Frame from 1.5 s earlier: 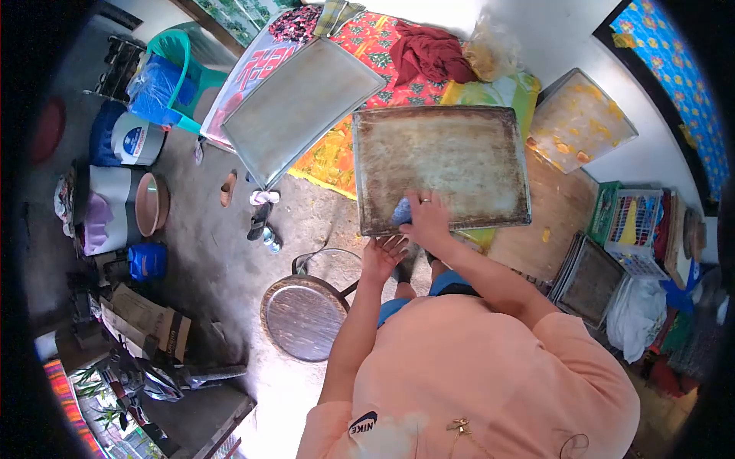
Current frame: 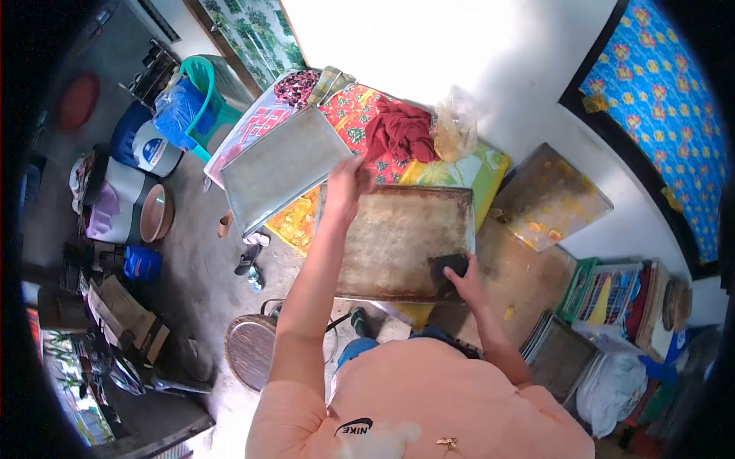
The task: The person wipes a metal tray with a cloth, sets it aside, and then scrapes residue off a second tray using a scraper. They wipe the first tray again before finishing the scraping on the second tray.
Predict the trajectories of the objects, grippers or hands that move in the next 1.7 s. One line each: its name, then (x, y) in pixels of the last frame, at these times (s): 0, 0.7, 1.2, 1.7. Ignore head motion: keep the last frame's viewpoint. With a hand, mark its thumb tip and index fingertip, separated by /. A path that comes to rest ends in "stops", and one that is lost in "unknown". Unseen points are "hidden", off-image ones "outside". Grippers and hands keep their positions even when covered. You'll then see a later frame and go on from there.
black plastic scraper: (447, 272) (479, 266) (467, 246) (417, 247)
left hand: (358, 156)/(366, 165) (454, 118)/(463, 104) (338, 190)/(335, 172) (297, 282)/(295, 279)
right hand: (446, 270)/(465, 253) (476, 266)/(490, 249) (463, 246)/(480, 227) (412, 248)/(432, 223)

